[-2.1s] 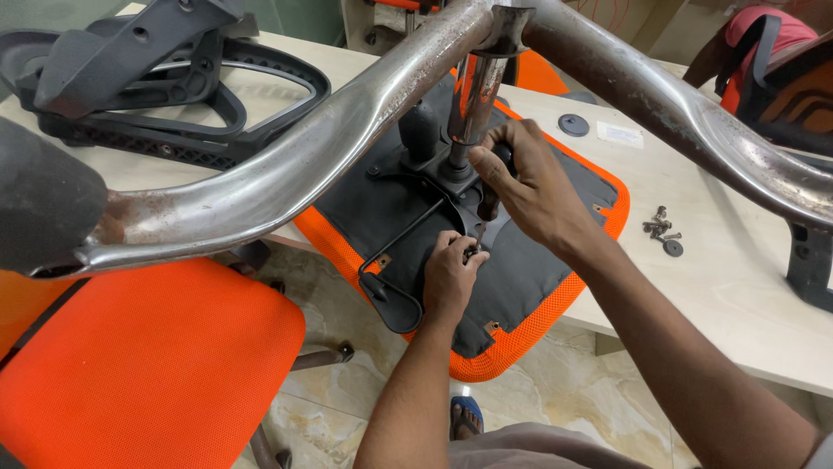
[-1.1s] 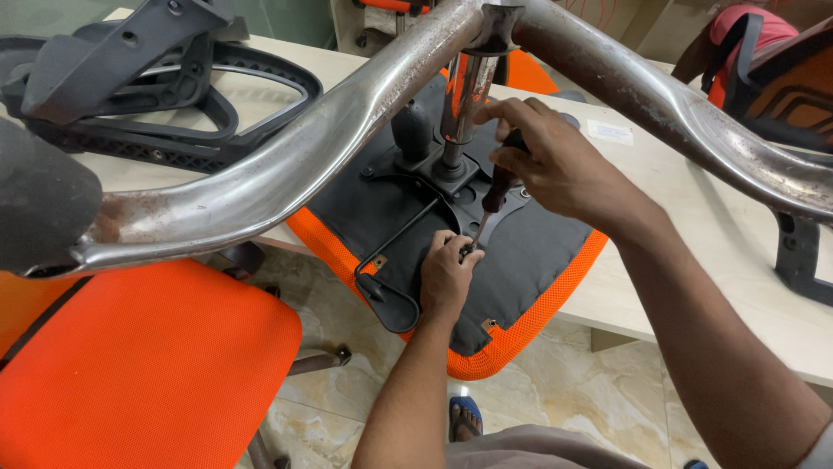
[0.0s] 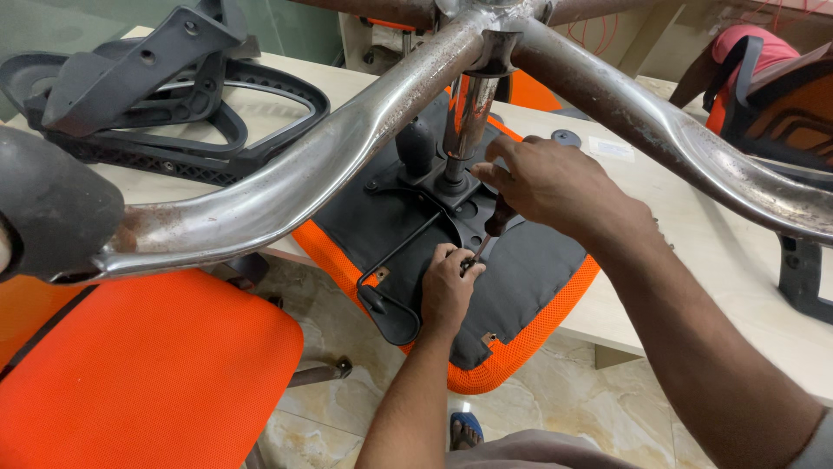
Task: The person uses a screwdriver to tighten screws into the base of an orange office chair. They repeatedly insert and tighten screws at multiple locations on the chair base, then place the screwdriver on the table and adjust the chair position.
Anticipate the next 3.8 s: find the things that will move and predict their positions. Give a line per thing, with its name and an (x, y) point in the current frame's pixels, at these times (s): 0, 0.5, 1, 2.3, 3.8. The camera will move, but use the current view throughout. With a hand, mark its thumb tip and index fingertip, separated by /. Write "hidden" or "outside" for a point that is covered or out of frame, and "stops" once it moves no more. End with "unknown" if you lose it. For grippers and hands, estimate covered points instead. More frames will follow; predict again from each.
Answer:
right hand: (487, 177)/(504, 168) (468, 167)/(484, 171) (483, 142)/(479, 162) (477, 130)/(462, 159) (477, 172)/(481, 157)

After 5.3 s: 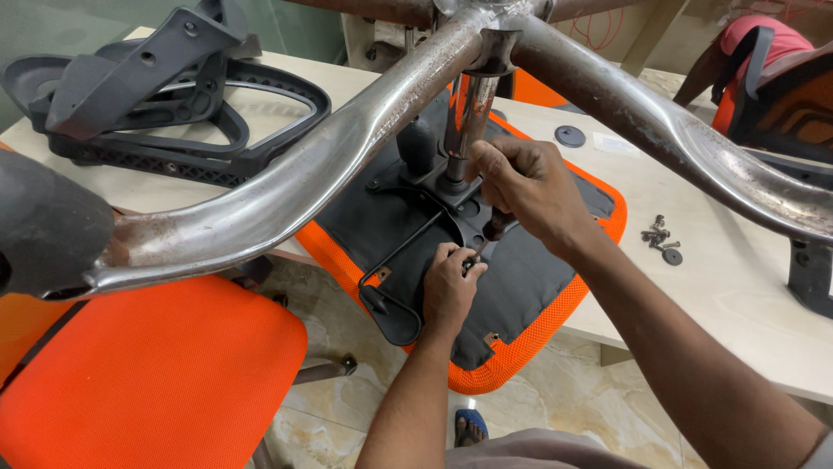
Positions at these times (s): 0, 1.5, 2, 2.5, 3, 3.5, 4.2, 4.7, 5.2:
black-handled screwdriver: (497, 223) (500, 209) (497, 208) (499, 212) (490, 225) (504, 209) (499, 225) (506, 208) (508, 210)
right hand: (474, 146)/(469, 173) (477, 178)/(477, 148) (482, 158)/(496, 147) (467, 151)/(492, 135) (460, 171)/(458, 185) (499, 105)/(483, 145) (469, 140)/(465, 180) (480, 159)/(483, 167) (471, 175)/(466, 154)

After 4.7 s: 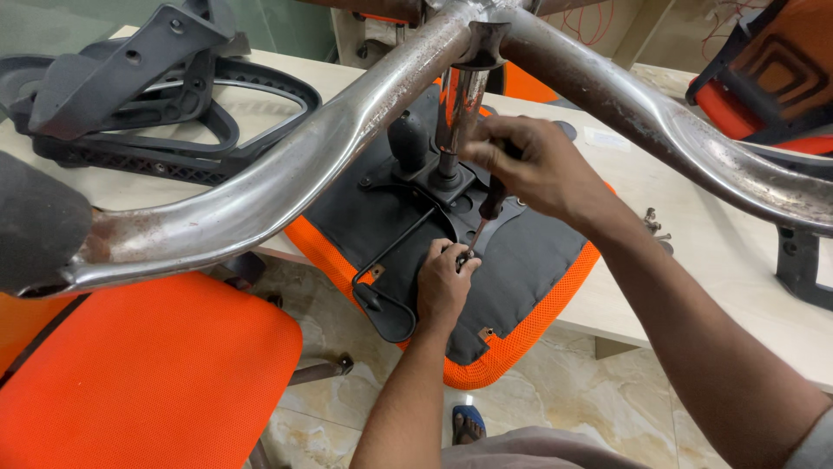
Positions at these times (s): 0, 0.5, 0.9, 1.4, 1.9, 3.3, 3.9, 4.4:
black-handled screwdriver: (493, 202) (495, 203) (478, 197) (480, 200) (481, 197) (397, 288) (500, 230) (488, 221)
right hand: (467, 154)/(469, 162) (458, 170)/(452, 149) (460, 169)/(506, 182) (465, 153)/(491, 152) (470, 158)/(488, 147) (392, 272)/(404, 275) (502, 232)/(508, 225) (478, 232)/(479, 209)

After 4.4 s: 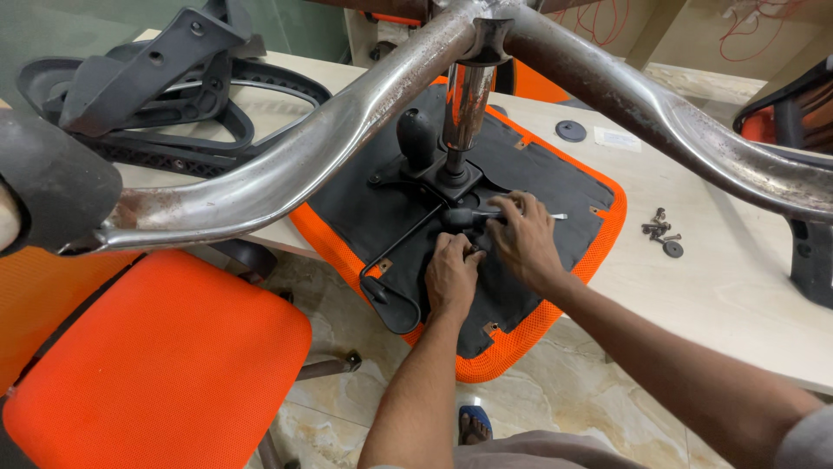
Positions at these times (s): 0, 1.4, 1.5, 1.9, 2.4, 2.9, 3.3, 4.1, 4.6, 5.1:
long dark screw: (469, 250) (465, 257) (464, 257) (465, 259) (462, 258) (464, 260) (466, 263) (471, 263) (493, 255) (510, 259)
left hand: (481, 254)/(468, 255) (482, 262)/(468, 255) (478, 263)/(469, 252) (482, 262)/(470, 247) (481, 261)/(470, 249) (477, 259)/(469, 244) (475, 262)/(467, 243) (474, 264)/(468, 242) (469, 251)/(445, 225) (477, 261)/(457, 255)
right hand: (487, 226)/(489, 204) (481, 260)/(466, 254) (481, 262)/(468, 250) (487, 260)/(474, 254) (489, 256)/(469, 249) (475, 250)/(469, 242) (474, 258)/(468, 244) (476, 248)/(460, 239) (496, 241)/(493, 246) (502, 237)/(497, 242)

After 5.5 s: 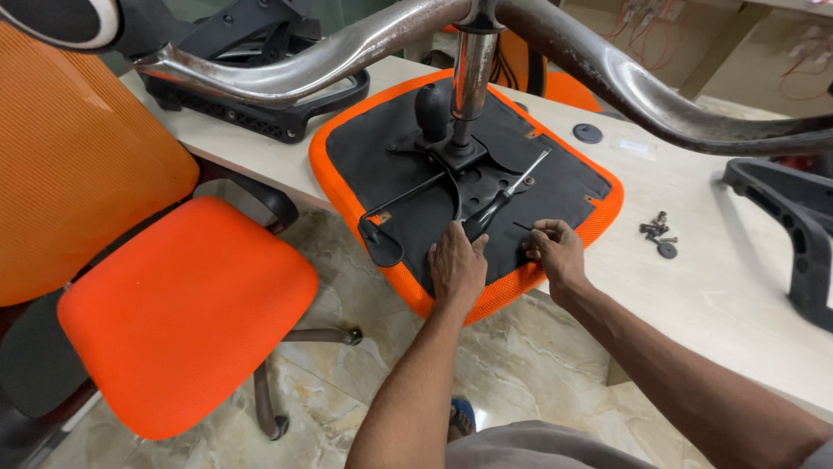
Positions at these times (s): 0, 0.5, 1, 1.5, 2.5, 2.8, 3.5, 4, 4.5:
black-handled screwdriver: (501, 199) (535, 204) (563, 204) (560, 210) (585, 190) (579, 202) (592, 217) (562, 136) (531, 141)
orange chair seat with chrome wheeled base: (459, 150) (457, 139) (447, 142) (453, 155) (431, 163) (428, 168) (444, 153) stops
long dark screw: (523, 227) (628, 260) (663, 235) (726, 250) (726, 250) (726, 250) (726, 250) hidden hidden
left hand: (486, 233)/(463, 225) (523, 242)/(499, 242) (553, 246)/(526, 237) (553, 251)/(526, 241) (477, 293)/(432, 340) (438, 293)/(388, 325) (433, 274)/(380, 293) (504, 231)/(498, 219) (485, 224)/(476, 216)
right hand: (534, 230)/(535, 226) (627, 267)/(633, 263) (663, 241)/(663, 236) (578, 240)/(565, 206) (552, 191)/(558, 192) (552, 209)/(558, 210) (571, 209)/(572, 226) (556, 104)/(559, 121) (508, 120)/(523, 133)

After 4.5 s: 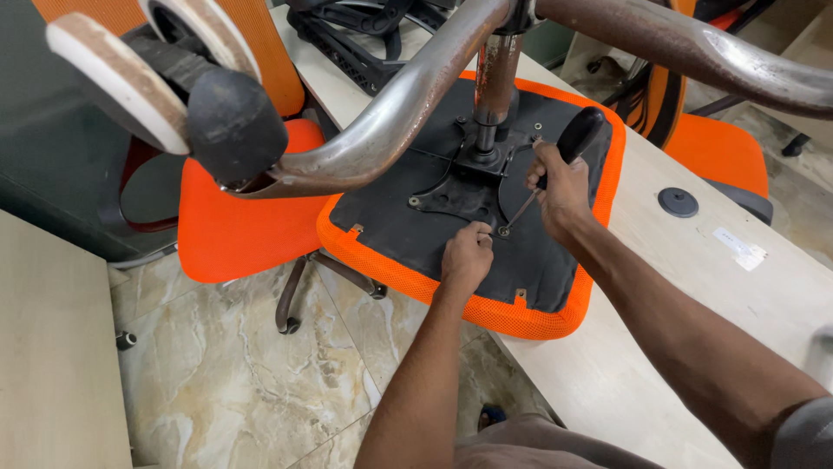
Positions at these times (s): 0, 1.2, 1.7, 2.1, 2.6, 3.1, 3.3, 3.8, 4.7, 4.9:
black-handled screwdriver: (552, 172) (529, 162) (534, 163) (515, 168) (529, 168) (535, 159) (539, 159) (538, 163) (523, 162) (520, 168)
left hand: (488, 237)/(487, 227) (512, 216)/(512, 213) (492, 213)/(502, 205) (507, 223)/(513, 216) (503, 225)/(514, 218) (497, 226)/(510, 216) (499, 223)/(511, 210) (493, 211)/(504, 206) (493, 214)/(507, 209) (493, 219)/(508, 209)
right hand: (537, 142)/(547, 161) (506, 144)/(518, 167) (516, 144)/(526, 165) (491, 162)/(503, 177) (526, 121)/(529, 140) (539, 108)/(542, 128) (544, 103)/(555, 109) (549, 105)/(548, 115) (530, 95)/(528, 106) (536, 104)/(529, 128)

